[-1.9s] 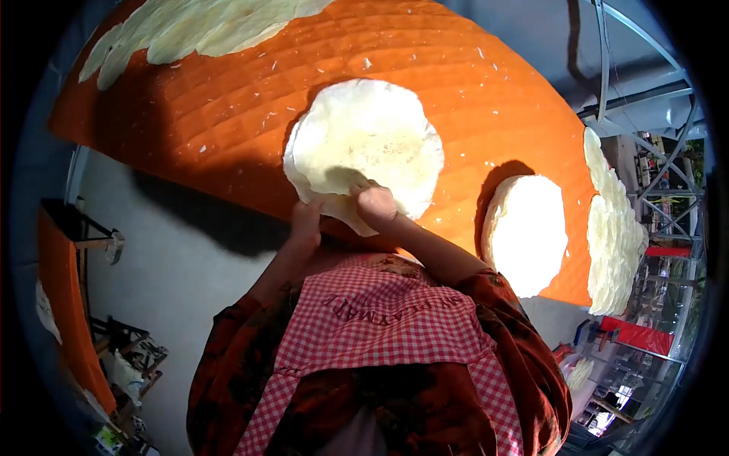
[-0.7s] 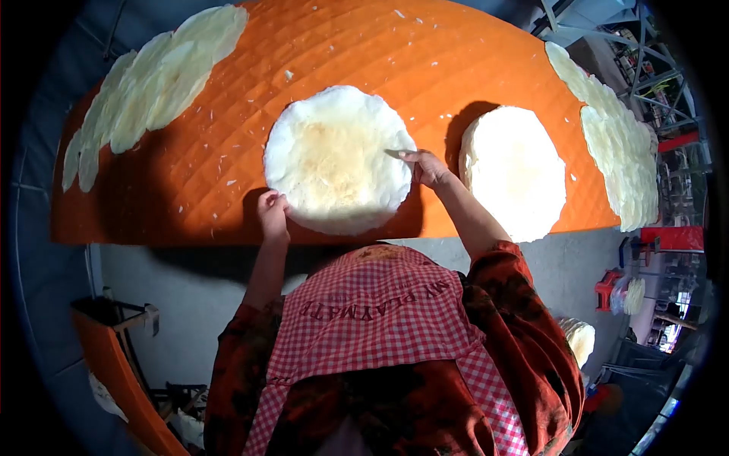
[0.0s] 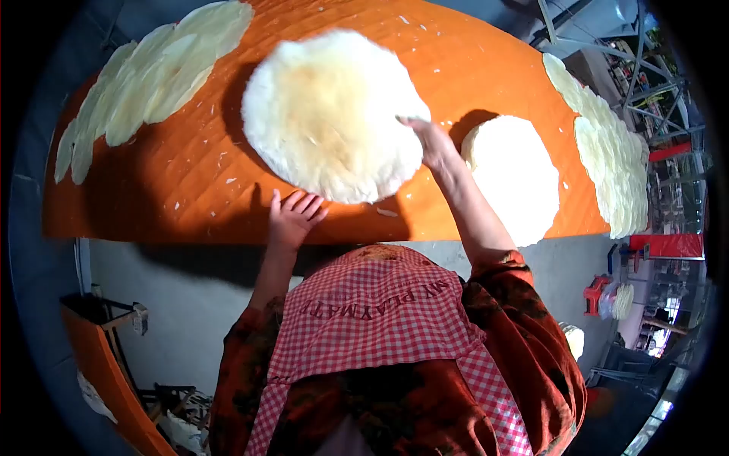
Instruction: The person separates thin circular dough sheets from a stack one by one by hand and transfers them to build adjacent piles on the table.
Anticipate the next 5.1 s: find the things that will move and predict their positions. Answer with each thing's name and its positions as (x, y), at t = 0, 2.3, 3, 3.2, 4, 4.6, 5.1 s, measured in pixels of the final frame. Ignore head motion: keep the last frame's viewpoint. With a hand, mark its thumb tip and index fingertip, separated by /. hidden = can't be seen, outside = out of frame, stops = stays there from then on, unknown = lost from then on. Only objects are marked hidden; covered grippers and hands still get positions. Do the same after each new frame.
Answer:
small stack of dough sheets: (335, 115) (510, 175) hidden hidden hidden hidden hidden
thick bunch of dough sheets: hidden (64, 153) (64, 153) (64, 153) (84, 110) (89, 92) (109, 78)
left hand: (272, 194)/(302, 188) (237, 233)/(231, 227) (79, 220)/(77, 220) (70, 213)/(68, 215) (66, 205)/(64, 205) (71, 211)/(71, 213) (70, 211)/(69, 213)
right hand: (402, 120)/(392, 116) (500, 146)/(502, 141) (89, 172)/(91, 172) (78, 173)/(80, 174) (96, 100)/(103, 91) (98, 68)/(102, 64) (121, 58)/(128, 55)

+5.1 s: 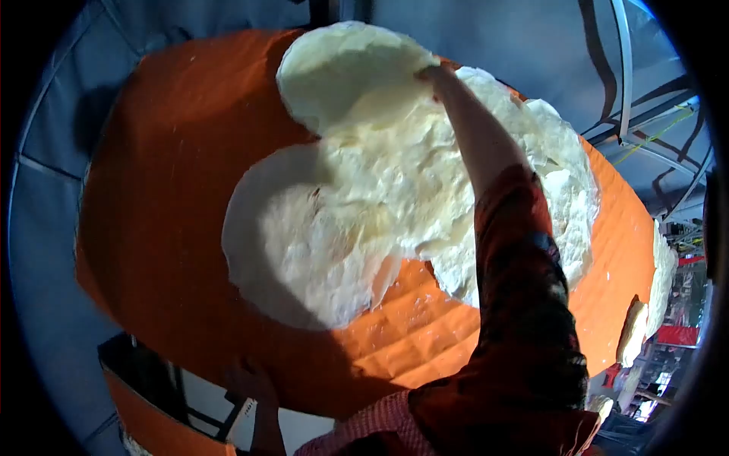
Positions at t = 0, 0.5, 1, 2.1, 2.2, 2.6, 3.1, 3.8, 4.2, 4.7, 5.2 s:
thick bunch of dough sheets: (353, 80) (267, 164) (311, 267) (485, 122) (481, 129) (485, 130) (528, 133) (507, 222) (559, 218) (572, 226) (612, 313)
left hand: (244, 359)/(237, 361) (240, 359)/(239, 348) (251, 329)/(262, 309) (339, 270)/(334, 261) (341, 270)/(336, 261) (345, 270)/(341, 262) (341, 269)/(336, 263) (338, 268)/(332, 260) (469, 323)/(472, 313) (506, 330)/(509, 316) (481, 325)/(482, 313)
right hand: (409, 65)/(416, 67) (365, 98)/(356, 76) (371, 235)/(379, 208) (538, 133)/(541, 130) (536, 142)/(541, 140) (540, 144)/(543, 140) (609, 140)/(601, 133) (564, 234)/(564, 229) (595, 245)/(599, 231) (605, 242)/(605, 237) (615, 342)/(612, 339)

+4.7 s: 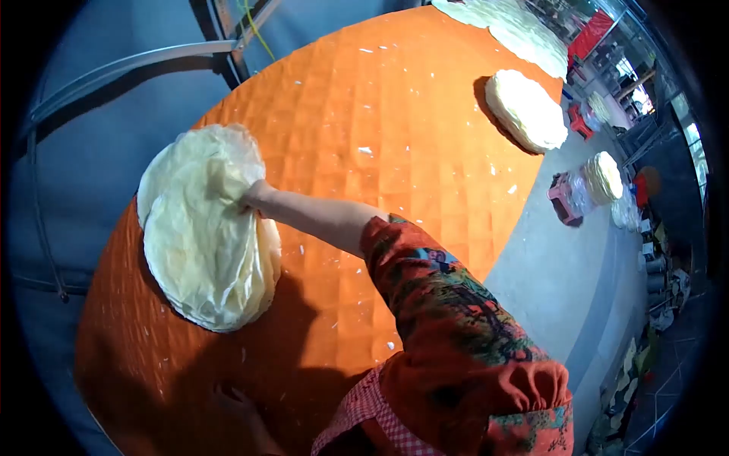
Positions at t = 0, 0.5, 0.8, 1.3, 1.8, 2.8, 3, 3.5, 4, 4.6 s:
thick bunch of dough sheets: (208, 242) (440, 153) (446, 157) stops
thin batch of dough sheets: (188, 154) (188, 154) (188, 154) (176, 191) (200, 182) (488, 139) (486, 140) stops
left hand: (231, 388)/(217, 382) (229, 391)/(215, 387) (230, 391)/(215, 388) (231, 390)/(218, 387) (228, 386)/(217, 383) (491, 193)/(490, 195) (477, 185)/(475, 183) (477, 179)/(472, 176) (482, 179)/(475, 173) (478, 187)/(466, 186)
right hand: (234, 204)/(236, 196) (489, 166)/(486, 166) (417, 131)/(417, 124) (188, 147)/(193, 144) (232, 145)/(237, 137) (512, 175)/(508, 173) (515, 179)/(509, 180) (512, 187)/(503, 170) (510, 184)/(497, 170) (490, 97)/(490, 97)

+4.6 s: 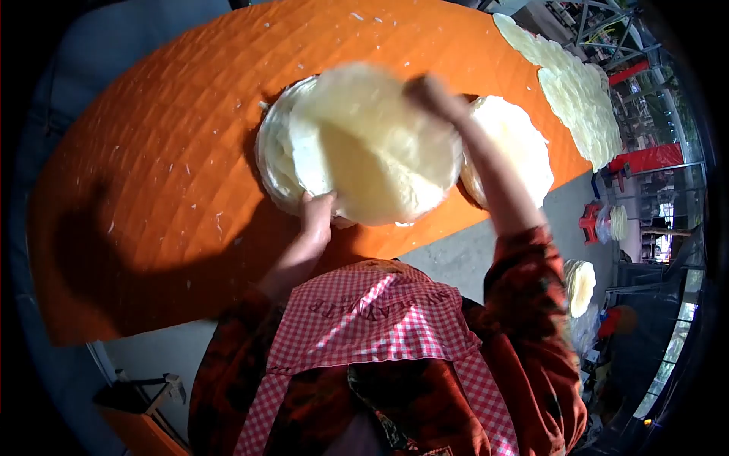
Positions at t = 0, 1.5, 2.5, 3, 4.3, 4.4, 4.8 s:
thin batch of dough sheets: (376, 139) (363, 141) (355, 136) (364, 97) (355, 138) (356, 138) (349, 49)
left hand: (333, 193)/(325, 185) (316, 194)/(327, 187) (324, 200)/(327, 189) (311, 182)/(309, 174) (306, 173)/(308, 169) (309, 166)/(315, 164) (286, 175)/(284, 172)
right hand: (411, 97)/(413, 98) (324, 192)/(332, 182) (342, 197)/(343, 187) (422, 82)/(416, 80) (347, 208)/(345, 178) (351, 200)/(350, 174) (415, 98)/(399, 88)

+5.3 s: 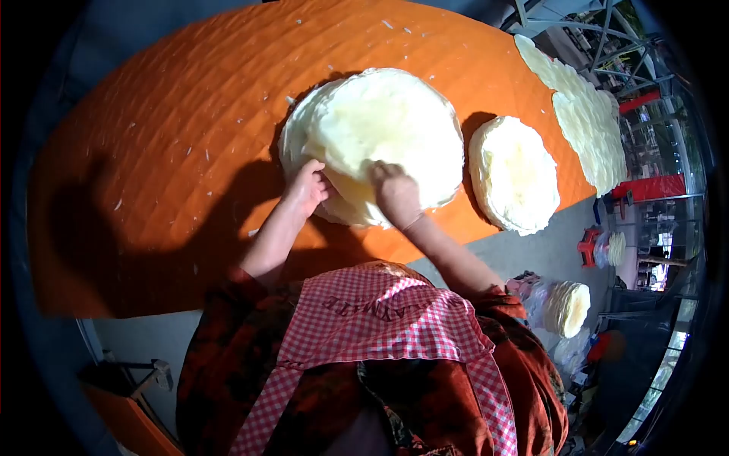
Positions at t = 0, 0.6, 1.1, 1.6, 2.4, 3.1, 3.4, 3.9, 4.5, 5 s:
thin batch of dough sheets: (382, 131) (394, 152) (378, 171) (392, 163) (383, 171) (476, 169) (574, 176) (538, 182) (523, 174) (519, 174)
left hand: (321, 162)/(329, 163) (303, 158)/(331, 156) (334, 195)/(333, 181) (333, 174)/(331, 165) (327, 179)/(324, 168) (429, 158)/(419, 120) (545, 148)/(540, 124) (499, 163)/(489, 148) (491, 171)/(477, 146) (383, 218)/(377, 213)
right hand: (376, 186)/(376, 169) (386, 223)/(381, 212) (442, 171)/(450, 168) (438, 232)/(442, 200) (457, 171)/(449, 173) (516, 176)/(523, 161) (593, 195)/(595, 187) (558, 211)/(553, 206) (551, 194)/(556, 190) (469, 202)/(467, 180)

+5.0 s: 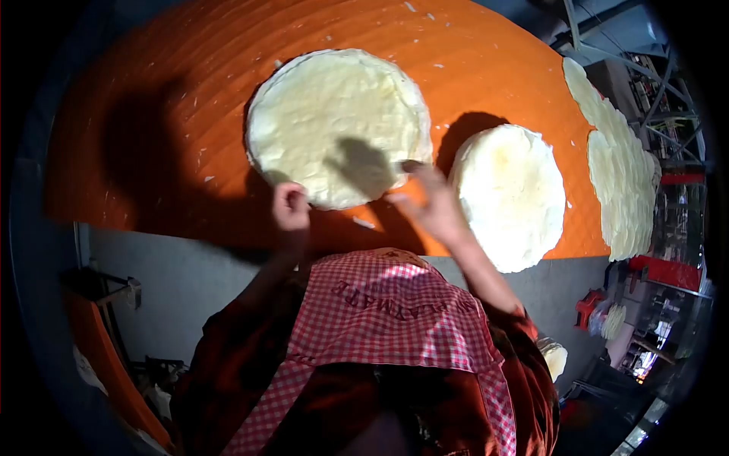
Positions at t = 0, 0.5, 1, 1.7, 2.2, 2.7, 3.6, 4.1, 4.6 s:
few thin dough sheets: (338, 125) (314, 116) (328, 114) (281, 56) (319, 131) (319, 135) (465, 33) (319, 134) (304, 146)
left hand: (309, 194)/(304, 187) (261, 173)/(261, 167) (262, 144)/(276, 141) (242, 129)/(283, 119) (254, 160)/(285, 148) (251, 156)/(272, 152) (271, 187)/(270, 177) (275, 194)/(277, 185) (270, 195)/(277, 187)
right hand: (405, 201)/(410, 174) (313, 176)/(307, 158) (306, 192)/(312, 159) (337, 133)/(328, 124) (290, 209)/(295, 172) (273, 193)/(288, 167) (478, 3)/(475, 5) (300, 199)/(297, 187) (273, 211)/(274, 185)

